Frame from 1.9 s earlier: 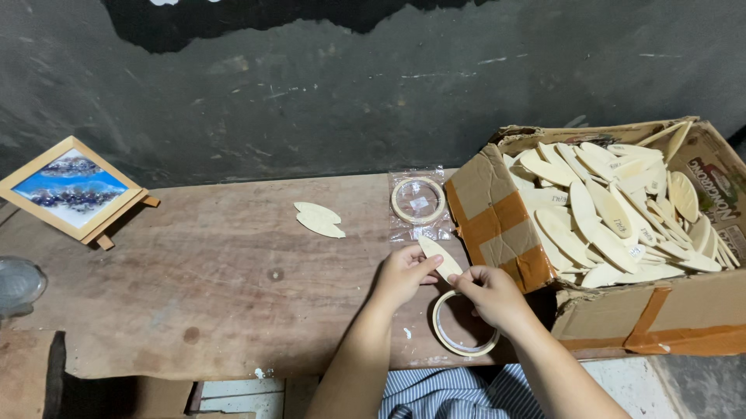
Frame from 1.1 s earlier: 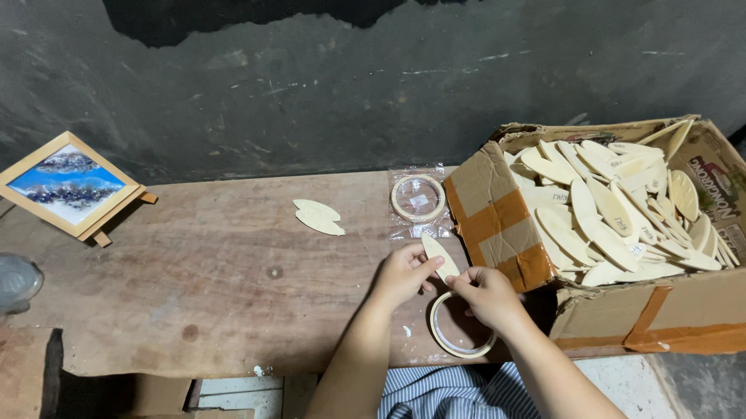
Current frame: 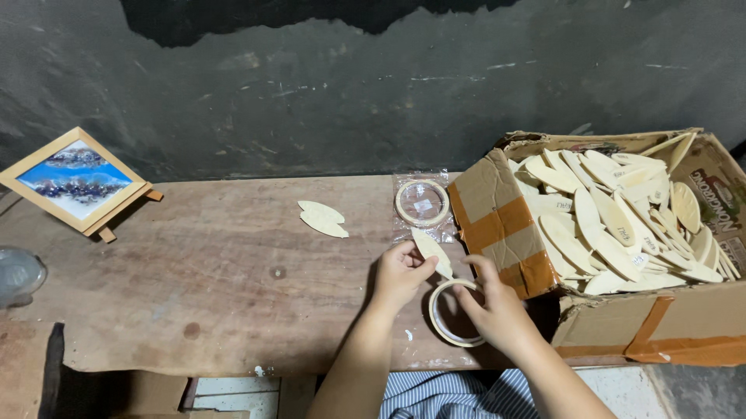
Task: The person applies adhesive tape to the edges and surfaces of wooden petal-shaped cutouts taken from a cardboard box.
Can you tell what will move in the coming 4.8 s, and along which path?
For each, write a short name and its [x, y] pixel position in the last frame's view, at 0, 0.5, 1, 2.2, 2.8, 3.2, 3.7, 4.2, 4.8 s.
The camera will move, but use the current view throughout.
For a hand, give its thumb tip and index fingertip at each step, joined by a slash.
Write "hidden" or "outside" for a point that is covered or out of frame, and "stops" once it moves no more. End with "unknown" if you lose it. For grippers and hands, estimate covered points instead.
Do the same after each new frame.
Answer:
wooden petal cutout: [432, 253] [432, 255] [434, 257] [445, 250] [428, 238] [432, 241] [435, 242] [434, 247] [425, 248]
left hand: [437, 259]/[434, 255] [436, 261]/[437, 255] [439, 264]/[441, 258] [444, 264]/[442, 257] [430, 253]/[420, 249] [433, 254]/[424, 252] [435, 257]/[426, 255] [450, 274]/[445, 258] [447, 268]/[445, 264]
right hand: [455, 290]/[461, 265] [466, 308]/[445, 281] [463, 306]/[446, 286] [454, 296]/[466, 281] [456, 306]/[444, 274] [458, 307]/[444, 277] [457, 308]/[447, 278] [462, 306]/[452, 281] [468, 308]/[466, 280]

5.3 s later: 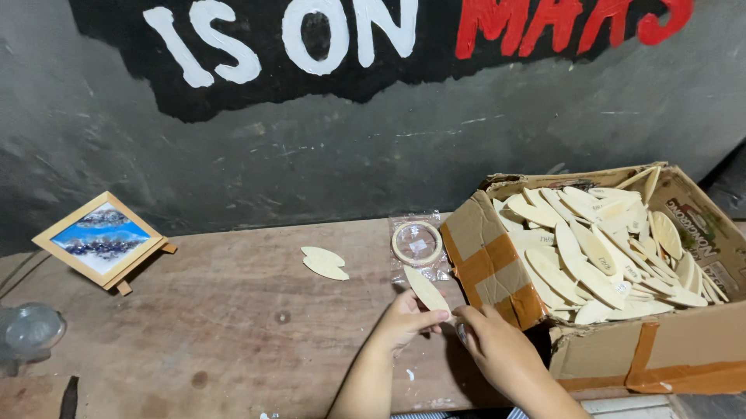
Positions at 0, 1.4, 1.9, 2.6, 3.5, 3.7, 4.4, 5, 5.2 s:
wooden petal cutout: [427, 291] [410, 303] [411, 300] [393, 293] [316, 277] [300, 274] [313, 282] stops
roll of masking tape: [466, 335] [463, 334] [460, 340] [456, 347] [454, 346] [455, 345] [456, 346] [467, 339] [469, 339]
left hand: [447, 316]/[444, 296] [444, 316]/[434, 294] [442, 308]/[428, 292] [423, 296]/[417, 285] [319, 264]/[306, 271] [308, 276]/[302, 266] [318, 295]/[310, 287] [438, 359]/[456, 335] [440, 357]/[458, 334]
right hand: [463, 331]/[456, 318] [448, 332]/[453, 323] [448, 329]/[455, 323] [424, 368]/[428, 357] [420, 370]/[423, 357] [422, 366]/[427, 355] [424, 364]/[426, 354] [450, 366]/[444, 355] [461, 366]/[450, 362]

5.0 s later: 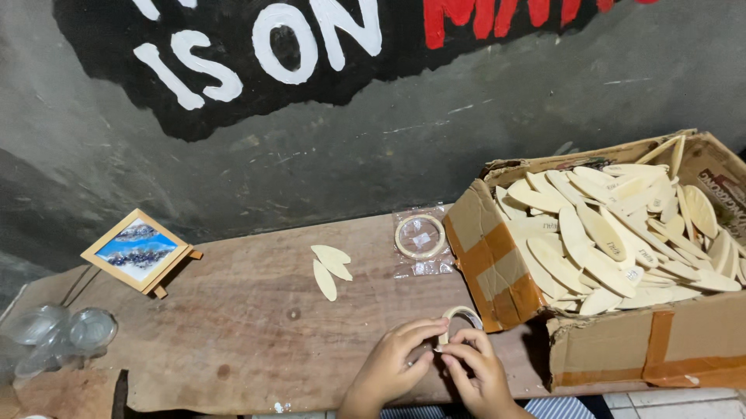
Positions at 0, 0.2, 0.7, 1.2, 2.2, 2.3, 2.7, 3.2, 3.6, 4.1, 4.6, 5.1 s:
roll of masking tape: [462, 332] [464, 331] [454, 343] [454, 338] [453, 338] [449, 340] [449, 340] [438, 345] [441, 346] [445, 340] [482, 353] [458, 337]
wooden petal cutout: hidden hidden hidden hidden [527, 219] [477, 218] [412, 308] [415, 317] [425, 307] [412, 314] [400, 321] [419, 338]
left hand: [429, 352]/[447, 328] [433, 350]/[450, 326] [473, 286]/[482, 284] [528, 161]/[571, 158] [553, 226]/[551, 201] [475, 215]/[470, 203] [410, 282]/[402, 276] [425, 297]/[425, 294] [432, 286]/[441, 292] [437, 274]/[447, 285] [376, 286]/[410, 271] [398, 300]/[434, 304]
right hand: [447, 358]/[441, 347] [459, 358]/[447, 354] [442, 372]/[432, 363] [434, 370]/[429, 359] [429, 371]/[420, 363] [424, 377]/[421, 364] [433, 365]/[422, 366] [423, 370]/[417, 378] [436, 364]/[431, 369] [456, 340]/[455, 344] [476, 328]/[466, 307] [461, 325]/[451, 323]

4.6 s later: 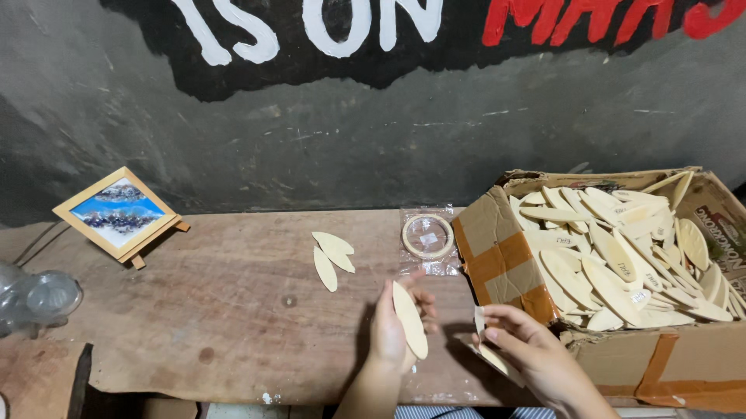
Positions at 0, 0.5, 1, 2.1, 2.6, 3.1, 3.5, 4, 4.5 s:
roll of masking tape: [492, 360] [478, 342] [484, 379] [461, 395] [461, 397] [460, 400] [455, 404] [454, 408] [452, 410]
wooden petal cutout: [409, 320] [430, 340] [429, 343] [440, 353] [440, 356] [441, 357] [446, 359] [449, 364] [449, 368]
left hand: [389, 282]/[423, 271] [411, 299]/[448, 307] [410, 305]/[441, 317] [426, 330]/[454, 302] [422, 331]/[452, 302] [423, 332]/[451, 303] [428, 335]/[461, 314] [434, 339]/[467, 319] [477, 356]/[473, 326]
right hand: [489, 334]/[478, 312] [482, 331]/[472, 328] [486, 342]/[480, 338] [446, 343]/[443, 334] [443, 347]/[442, 334] [449, 345]/[469, 327] [446, 348]/[470, 335] [448, 350]/[471, 339] [449, 350]/[470, 342]

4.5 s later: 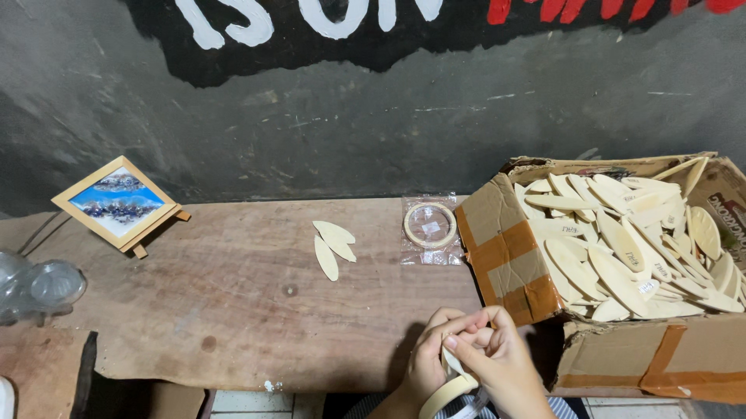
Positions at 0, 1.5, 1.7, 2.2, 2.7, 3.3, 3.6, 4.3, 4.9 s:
roll of masking tape: [453, 400] [448, 390] [486, 387] [491, 385] [469, 393] [462, 389] [456, 389] [461, 397] [457, 402]
wooden petal cutout: [451, 358] [427, 341] [429, 343] [428, 343] [434, 338] stops
left hand: [479, 347]/[475, 317] [417, 309]/[438, 296] [415, 315]/[436, 300] [414, 312]/[434, 307] [428, 304]/[447, 295] [432, 297]/[450, 290] [433, 299]/[452, 290] [439, 328]/[453, 297] [437, 329]/[451, 296]
right hand: [451, 341]/[472, 333] [456, 374]/[451, 359] [455, 388]/[442, 368] [468, 392]/[448, 360] [454, 392]/[438, 327] [465, 379]/[427, 325] [465, 382]/[426, 328] [474, 391]/[437, 350] [475, 396]/[428, 353]

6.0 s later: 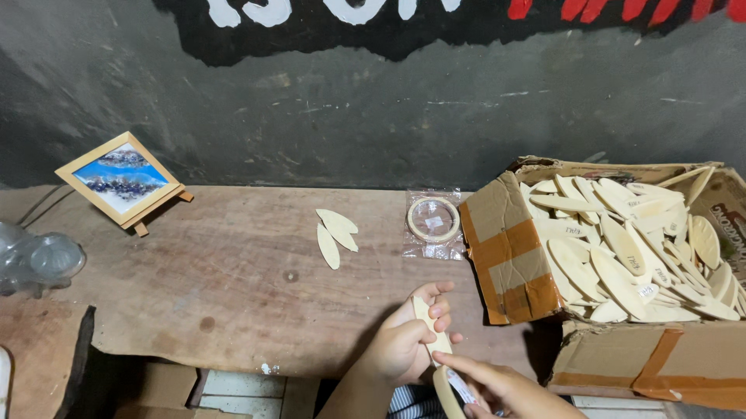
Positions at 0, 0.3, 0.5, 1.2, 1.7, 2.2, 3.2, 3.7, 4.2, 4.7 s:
roll of masking tape: [458, 398] [457, 401] [458, 401] [485, 393] [476, 391] [470, 403] [470, 405] [481, 408] [485, 414] [477, 418]
wooden petal cutout: [432, 329] [434, 332] [434, 333] [447, 331] [442, 329] [440, 333] [441, 333] [452, 338] [444, 338] [450, 346]
left hand: [429, 344]/[452, 289] [431, 349]/[457, 294] [431, 348]/[458, 295] [457, 326]/[484, 319] [447, 336]/[473, 319] [443, 338]/[471, 319] [446, 338]/[472, 322] [451, 372]/[482, 322] [438, 364]/[446, 331] [445, 369]/[455, 339]
right hand: [459, 404]/[432, 356] [464, 405]/[436, 360] [469, 405]/[437, 362] [490, 398]/[462, 350] [489, 397]/[466, 357] outside/[446, 366] outside/[439, 363] outside/[451, 367] outside/[463, 377] outside/[457, 380]

